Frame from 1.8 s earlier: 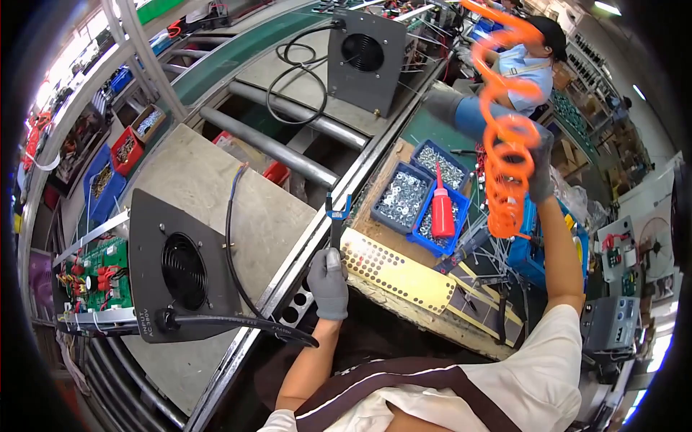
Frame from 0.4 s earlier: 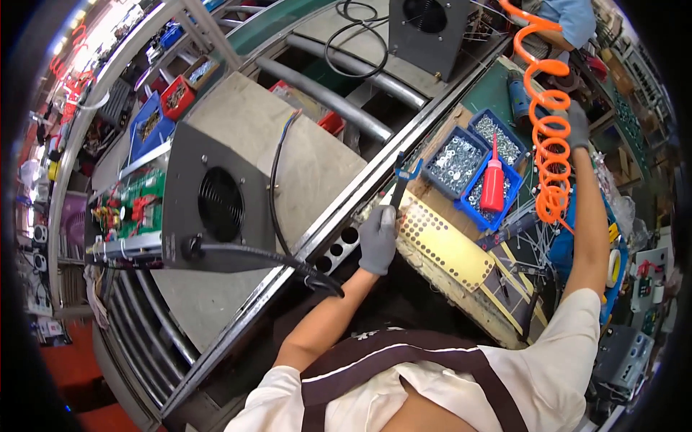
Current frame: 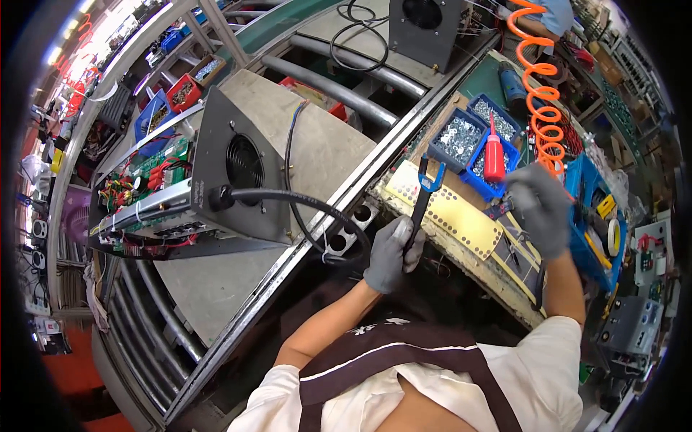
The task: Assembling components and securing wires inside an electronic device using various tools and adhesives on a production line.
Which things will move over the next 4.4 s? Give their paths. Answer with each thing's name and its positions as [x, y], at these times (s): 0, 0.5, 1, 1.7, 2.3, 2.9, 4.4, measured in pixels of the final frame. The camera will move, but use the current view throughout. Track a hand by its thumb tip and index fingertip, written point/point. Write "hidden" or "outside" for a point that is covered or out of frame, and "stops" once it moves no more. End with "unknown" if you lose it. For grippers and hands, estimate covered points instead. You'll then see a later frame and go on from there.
black wrench with blue-taped jaws: [422, 202] [408, 270] [399, 282] [392, 271] [359, 263] [386, 255] [411, 225]
left hand: [406, 218]/[417, 236] [394, 271]/[403, 287] [384, 280]/[392, 295] [370, 284]/[378, 305] [350, 270]/[357, 293] [374, 262]/[373, 285] [404, 241]/[394, 265]
right hand: [516, 190]/[513, 181] [426, 224]/[415, 208] [427, 239]/[408, 213] [414, 244]/[398, 237] [417, 203]/[409, 169] [423, 204]/[403, 205] [459, 181]/[432, 168]

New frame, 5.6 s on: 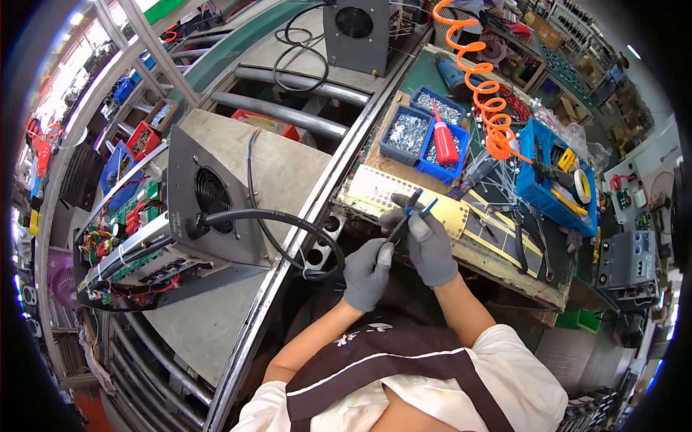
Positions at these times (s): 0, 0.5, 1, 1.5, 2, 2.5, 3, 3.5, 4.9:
black wrench with blue-taped jaws: [400, 226] [482, 225] [547, 253] [541, 253] [547, 268] [547, 268] [547, 268] [547, 268] hidden
open electronic chassis with fan panel: [173, 221] [173, 221] [169, 232] [185, 223] [176, 230] [163, 236] stops
small black tweezers: [486, 227] [486, 227] [486, 227] [486, 227] [486, 227] [493, 224] [502, 231] [513, 239] [505, 246]
silver-gray rectangular label: hidden hidden hidden hidden [477, 227] [478, 227] [480, 227] [482, 227] [407, 213]
left hand: [392, 245]/[390, 242] [354, 293]/[353, 279] [185, 244]/[151, 207] [144, 222]/[142, 209] [129, 232]/[131, 214] [478, 274]/[478, 263] [475, 256]/[480, 241] [482, 239]/[481, 225] [414, 251]/[423, 240]
right hand: [416, 218]/[396, 204] [486, 219]/[476, 228] [547, 259]/[555, 257] [540, 251]/[543, 252] [504, 238]/[511, 233] [495, 229]/[496, 228] [511, 238]/[511, 230] [517, 249]/[517, 245] [432, 230]/[422, 216]

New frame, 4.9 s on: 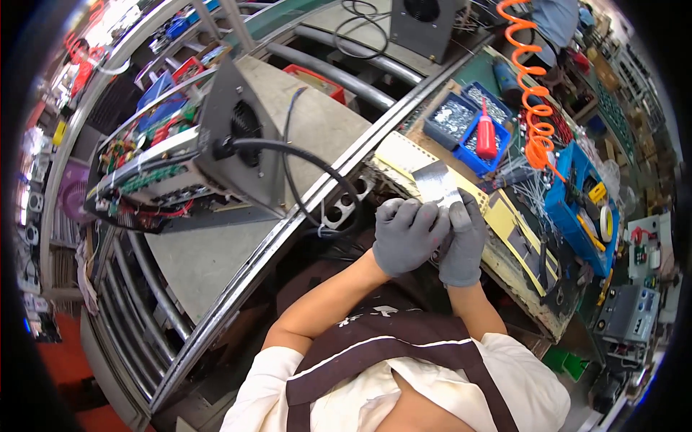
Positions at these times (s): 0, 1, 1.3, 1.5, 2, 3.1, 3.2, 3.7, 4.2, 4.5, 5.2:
open electronic chassis with fan panel: [189, 157] [189, 157] [184, 155] [179, 160] [177, 188] [199, 215] stops
silver-gray rectangular label: [436, 184] [333, 61] [278, 36] [260, 46] [265, 101] [302, 250] [295, 254] [272, 253] [255, 241] stops
left hand: [434, 223]/[446, 212] [260, 227]/[224, 222] [269, 125]/[179, 116] [260, 146]/[186, 129] [182, 298]/[134, 273] [295, 259]/[278, 246] [283, 265]/[278, 263] [267, 268]/[268, 268] [250, 257]/[252, 260] [249, 255]/[250, 257] [245, 253]/[247, 255]
right hand: [458, 204]/[449, 190] [355, 62]/[340, 57] [285, 49]/[258, 45] [261, 54]/[227, 75] [307, 134]/[265, 111] [307, 248]/[308, 238] [300, 249]/[302, 242] [274, 245]/[269, 216] [259, 231]/[263, 210] stops

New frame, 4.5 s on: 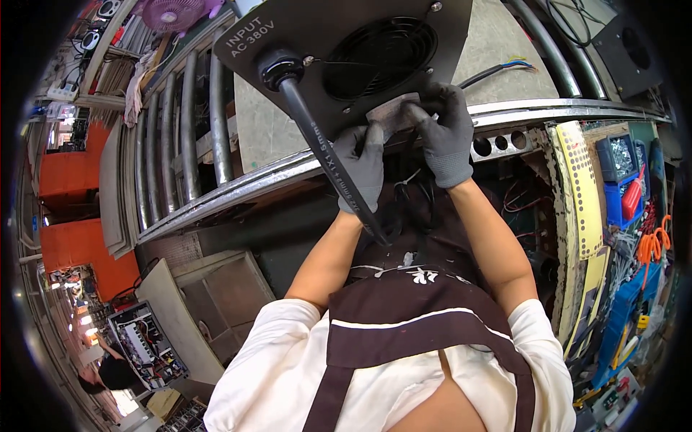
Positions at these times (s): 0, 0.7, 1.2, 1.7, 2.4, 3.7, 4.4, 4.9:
open electronic chassis with fan panel: [346, 43] [346, 43] [346, 43] [346, 43] [356, 28] outside outside outside
silver-gray rectangular label: [393, 113] [391, 114] [388, 115] [384, 126] [393, 106] hidden hidden hidden
left hand: [380, 127]/[375, 130] [374, 123]/[371, 125] [341, 142]/[336, 150] [364, 131]/[331, 116] [355, 140]/[338, 133] outside unknown
right hand: [410, 106]/[428, 88] [405, 104]/[424, 87] [400, 100]/[425, 85] [403, 105]/[426, 85] [389, 103]/[396, 105] outside [568, 4]/[589, 32] unknown

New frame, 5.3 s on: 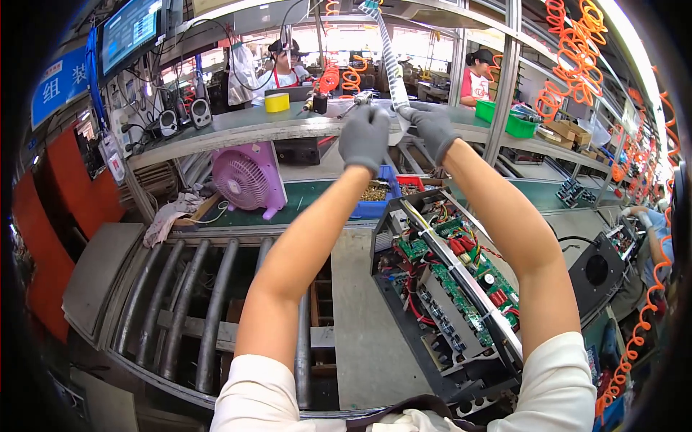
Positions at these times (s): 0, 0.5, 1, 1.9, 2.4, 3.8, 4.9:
open electronic chassis with fan panel: [454, 286] [454, 286] [454, 286] [484, 301] [462, 310] [431, 319] [430, 319]
long white strip of barcode stickers: [394, 70] [391, 58] [386, 57] [569, 178] hidden hidden hidden
small barcode sticker: hidden hidden [396, 102] [491, 273] [517, 360] [483, 364] [482, 365]
left hand: [384, 112]/[379, 116] [399, 91]/[401, 94] [391, 87]/[392, 88] [534, 369]/[544, 346] [496, 374]/[512, 355] [466, 386]/[481, 371] [466, 385]/[480, 371]
right hand: [400, 109]/[396, 107] [406, 104]/[405, 86] [404, 108]/[400, 101] [556, 357]/[554, 350] [527, 365]/[533, 344] [493, 366]/[499, 359] [493, 365]/[500, 360]

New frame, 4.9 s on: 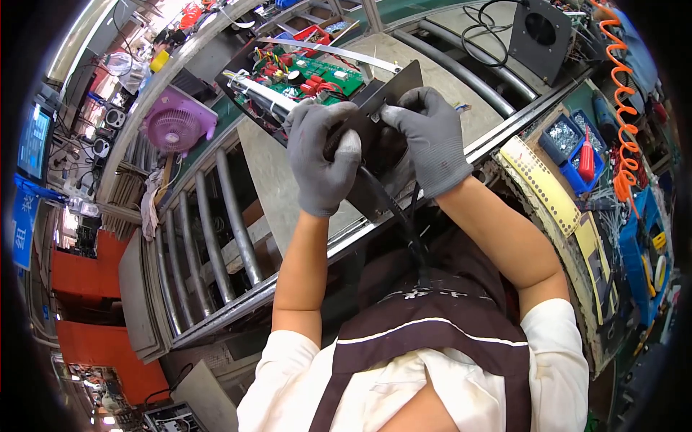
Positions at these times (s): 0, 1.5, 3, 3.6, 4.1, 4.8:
open electronic chassis with fan panel: [324, 108] [301, 121] [330, 114] [324, 117] [343, 107] [330, 102]
thick black power cable: [413, 240] [453, 170] [398, 206] [460, 154] [499, 122] [485, 104]
left hand: [350, 135]/[351, 111] [380, 116]/[371, 109] [246, 61]/[252, 58] [232, 83]/[243, 82] [289, 152]/[290, 142] [481, 139]/[440, 104]
right hand: [385, 107]/[398, 103] [409, 174]/[391, 155] [379, 211]/[378, 215] [446, 148]/[430, 173] [491, 75]/[464, 85] [435, 18]/[424, 23]

